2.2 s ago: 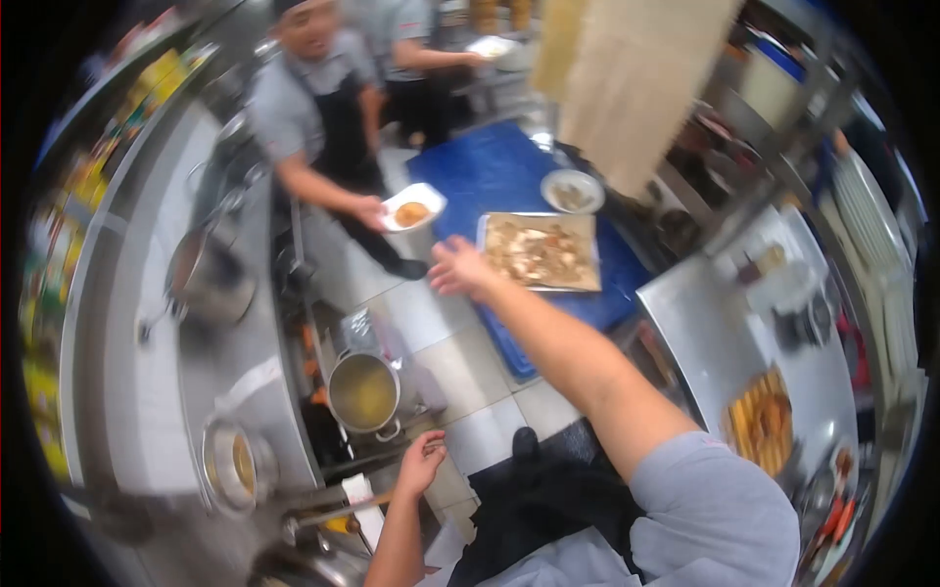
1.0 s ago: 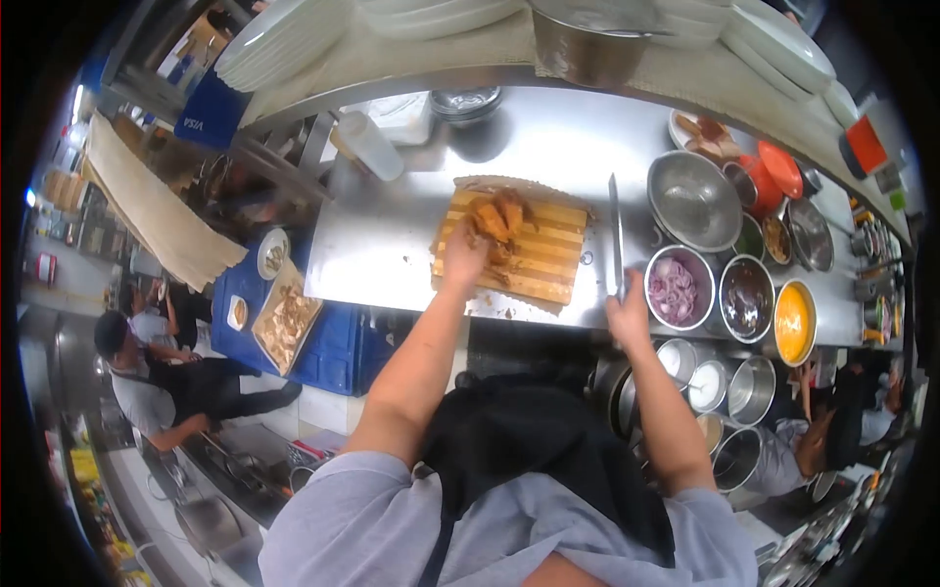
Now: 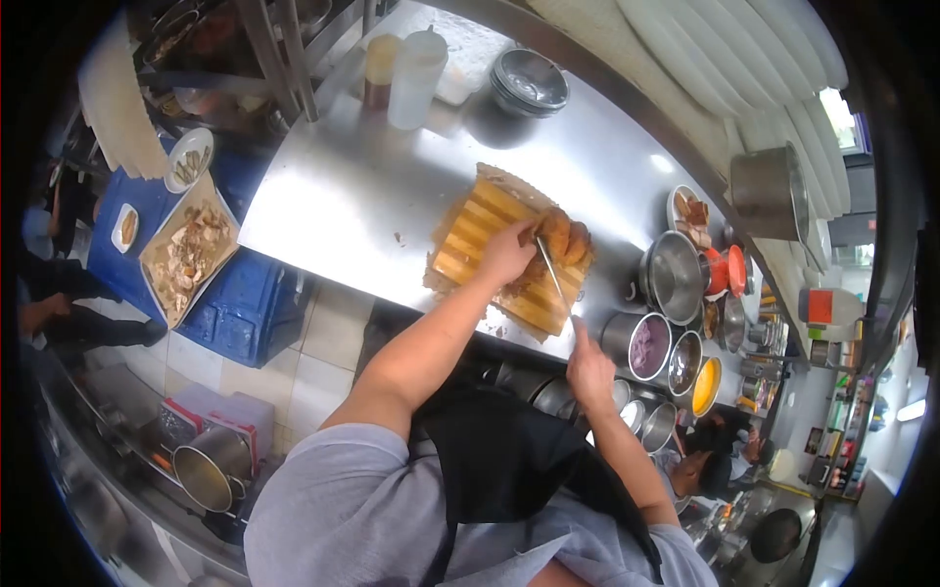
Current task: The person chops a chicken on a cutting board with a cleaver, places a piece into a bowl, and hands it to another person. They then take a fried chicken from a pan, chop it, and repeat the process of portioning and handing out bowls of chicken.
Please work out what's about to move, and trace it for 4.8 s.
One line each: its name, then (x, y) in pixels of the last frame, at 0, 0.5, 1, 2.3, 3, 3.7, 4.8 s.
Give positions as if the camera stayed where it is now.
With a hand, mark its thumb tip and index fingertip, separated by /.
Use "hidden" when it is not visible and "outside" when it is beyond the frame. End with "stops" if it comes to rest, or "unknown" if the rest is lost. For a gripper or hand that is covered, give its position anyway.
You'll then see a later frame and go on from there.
steel cleaver: (554, 276) (566, 290) (582, 342) (575, 339) (567, 278) (570, 343) (555, 323)
golden fried chicken: (560, 238) (534, 229) (566, 282) (551, 272) (537, 273) (558, 271) (547, 258)
left hand: (532, 246)/(532, 221) (525, 223)/(530, 207) (550, 296)/(571, 247) (518, 291)/(544, 243) (526, 278)/(537, 244) (524, 295)/(567, 259) (515, 252)/(511, 249)
right hand: (578, 352)/(579, 320) (582, 361)/(588, 335) (567, 384)/(570, 371) (575, 403)/(583, 388) (566, 334)/(577, 325) (561, 388)/(564, 382) (567, 392)/(571, 374)

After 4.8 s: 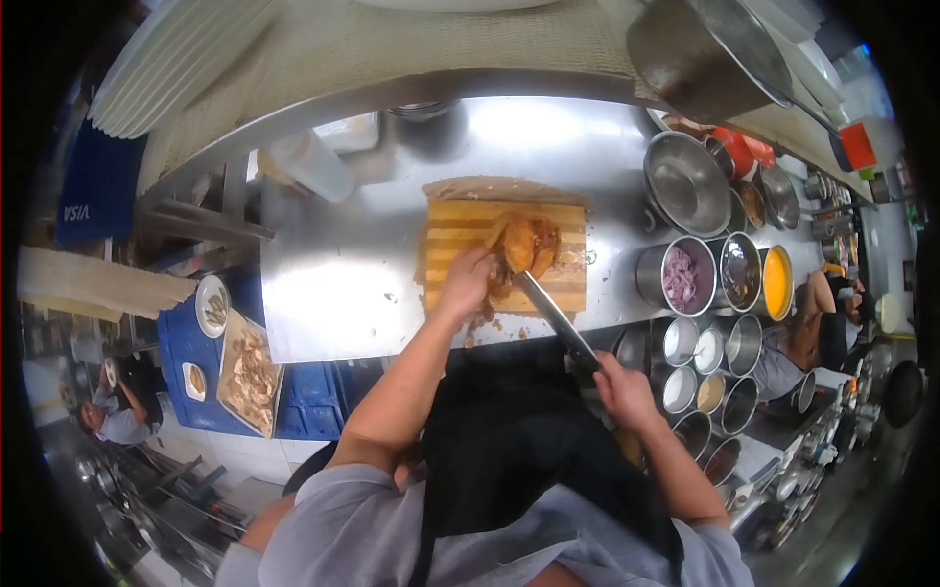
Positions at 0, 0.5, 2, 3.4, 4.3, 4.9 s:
steel cleaver: (554, 316) (530, 290) (586, 296) (610, 247) stops
golden fried chicken: (526, 245) (535, 241) (529, 226) stops
left hand: (488, 259)/(488, 254) (487, 262)/(490, 241) (441, 292)/(420, 266) (428, 327)/(420, 308) (438, 340)/(429, 328) (484, 309)/(465, 309)
right hand: (596, 378)/(595, 358) (580, 354)/(569, 317) (626, 348)/(618, 325) (840, 138)/(847, 126) (858, 136)/(867, 123) (888, 294)/(894, 289)

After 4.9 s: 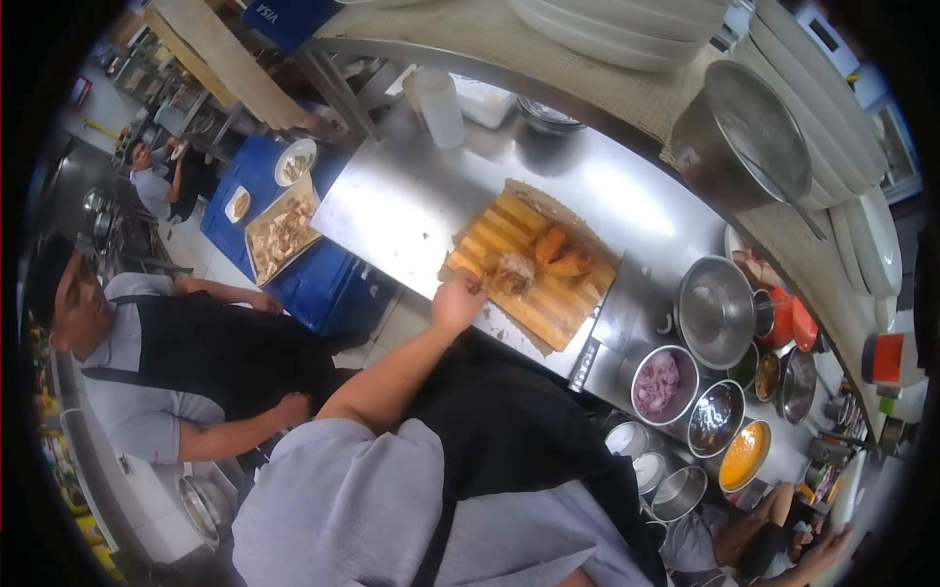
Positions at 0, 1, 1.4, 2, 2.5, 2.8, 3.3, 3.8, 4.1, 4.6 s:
fried chicken leg portion: (510, 274) (494, 280) (494, 282) (495, 281) (496, 280) (490, 281) (480, 281) (441, 225) (479, 248) (521, 370)
white square bowl: (848, 492) (489, 273) (492, 277) (501, 256) (495, 275) (514, 273) (475, 275) (436, 220) (475, 242) (524, 367)
left hand: (485, 292)/(472, 282) (446, 305)/(451, 285) (369, 283)/(382, 265) (371, 521)/(397, 499) (658, 469)/(702, 434) (547, 349)/(562, 326) (266, 393)/(278, 374) (259, 414)/(269, 395) (311, 331)/(335, 327) (285, 344)/(305, 330)
right hand: (838, 526)/(847, 524) (530, 340)/(532, 326) (512, 316)/(523, 310) (509, 309)/(519, 298) (510, 311)/(517, 300) (509, 308)/(518, 297) (499, 308)/(504, 294) (452, 254)/(467, 240) (486, 283)/(519, 262) (536, 405)/(552, 384)

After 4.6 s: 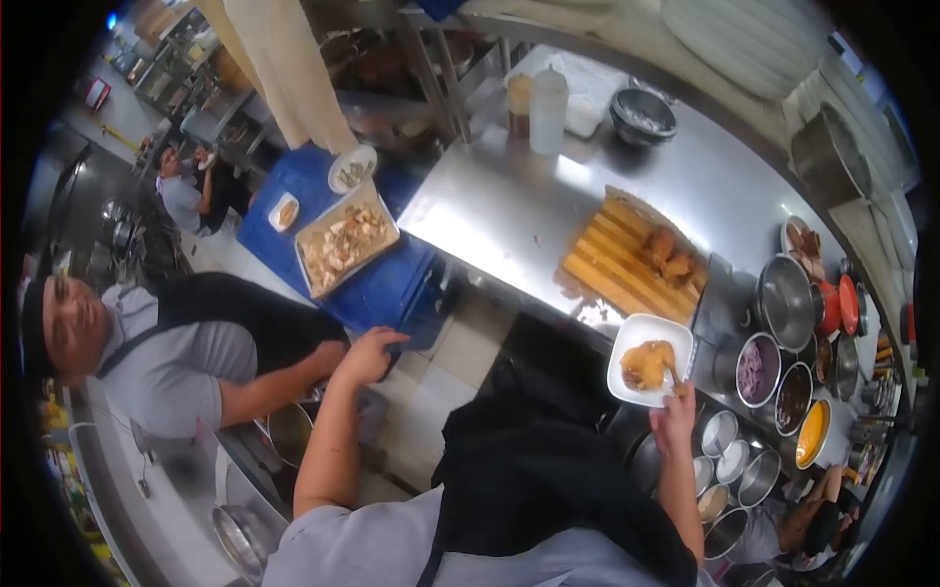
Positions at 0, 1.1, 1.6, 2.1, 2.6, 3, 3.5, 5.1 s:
fried chicken leg portion: (648, 364) (602, 418) (618, 376) hidden hidden hidden (478, 365) (255, 242)
white square bowl: (651, 361) (605, 412) (620, 374) (616, 370) (612, 366) (609, 363) (477, 364) (249, 244)
left hand: (382, 354)/(406, 338) (328, 420)/(346, 398) (323, 422)/(347, 405) (294, 436)/(301, 419) (317, 440)/(329, 422) (314, 455)/(326, 436) (316, 433)/(326, 414) (288, 450)/(286, 434)
right hand: (667, 395)/(676, 375) (614, 440)/(622, 431) (614, 396)/(620, 389) (614, 356)/(614, 354) (624, 356)/(622, 354) (615, 373)/(614, 369) (513, 380)/(508, 362) (270, 245)/(278, 224)

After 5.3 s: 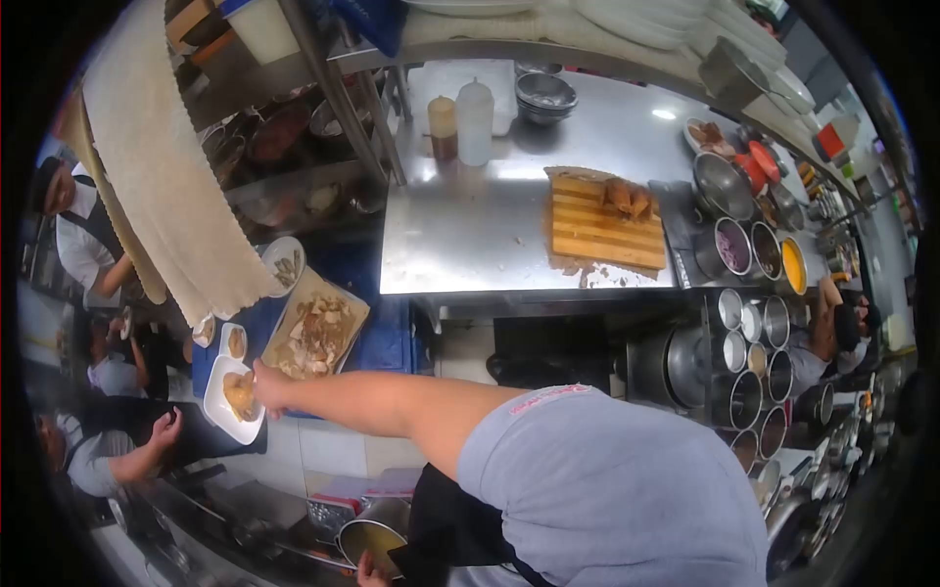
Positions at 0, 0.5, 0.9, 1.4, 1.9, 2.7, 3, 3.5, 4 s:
steel cleaver: (674, 220) (674, 220) hidden hidden hidden (675, 210) (692, 207) (677, 205) (661, 210)
golden fried chicken: (627, 200) (627, 200) (627, 200) (627, 200) (627, 200) (635, 199) (625, 206) (605, 199) (591, 193)
fried chicken leg portion: (239, 395) (223, 413) (221, 401) (167, 417) (167, 417) hidden hidden hidden hidden
white square bowl: (233, 399) (217, 417) (217, 403) (165, 418) (165, 418) hidden hidden hidden hidden
left hand: (374, 561)/(361, 547) (325, 549)/(320, 538) (320, 545)/(308, 529) (333, 558)/(319, 539) (309, 497)/(303, 477) (655, 209)/(659, 174) (633, 220)/(646, 177) (633, 170)/(618, 178) (604, 189)/(577, 175)
right hand: (259, 385)/(255, 366) (237, 409)/(235, 391) (248, 410)/(239, 403) (197, 420)/(204, 404) (532, 327)/(531, 322) (677, 253)/(681, 236) (695, 245)/(700, 231) (695, 239)/(691, 234) (684, 248)/(684, 237)

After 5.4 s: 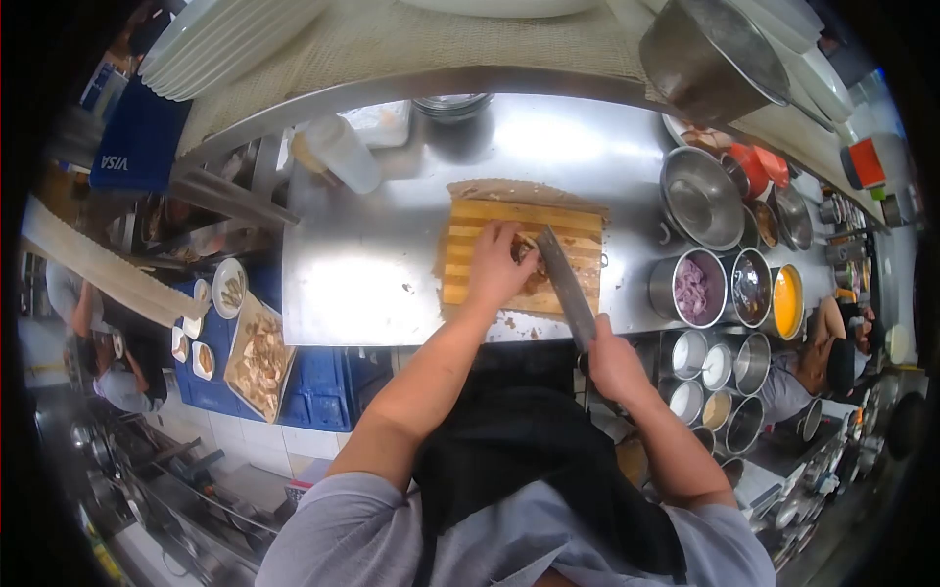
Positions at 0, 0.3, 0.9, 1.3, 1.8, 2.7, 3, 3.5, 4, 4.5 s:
steel cleaver: (567, 289) (556, 274) (566, 313) (554, 274) (586, 245) (573, 274) (634, 312) (590, 300) (600, 285) (607, 280)
golden fried chicken: (527, 261) (524, 254) (510, 256) (523, 264) (515, 254) (503, 261) (509, 260) stops
small chicken morsel: hidden hidden hidden hidden hidden hidden (551, 232) (542, 190) (192, 417) (162, 460)
left hand: (532, 253)/(517, 228) (531, 250)/(518, 226) (627, 299)/(649, 252) (528, 268)/(519, 222) (511, 266)/(492, 223) (501, 253)/(482, 216) (533, 214)/(518, 196) (541, 212)/(536, 201) (197, 415)/(193, 414) (159, 453)/(159, 457)
right hand: (591, 340)/(600, 328) (575, 331)/(584, 322) (576, 339)/(580, 314) (585, 334)/(588, 316) (589, 335)/(602, 324) (605, 328)/(609, 309) (638, 356)/(638, 334) (607, 334)/(604, 317) (611, 326)/(609, 311) (615, 318)/(620, 305)

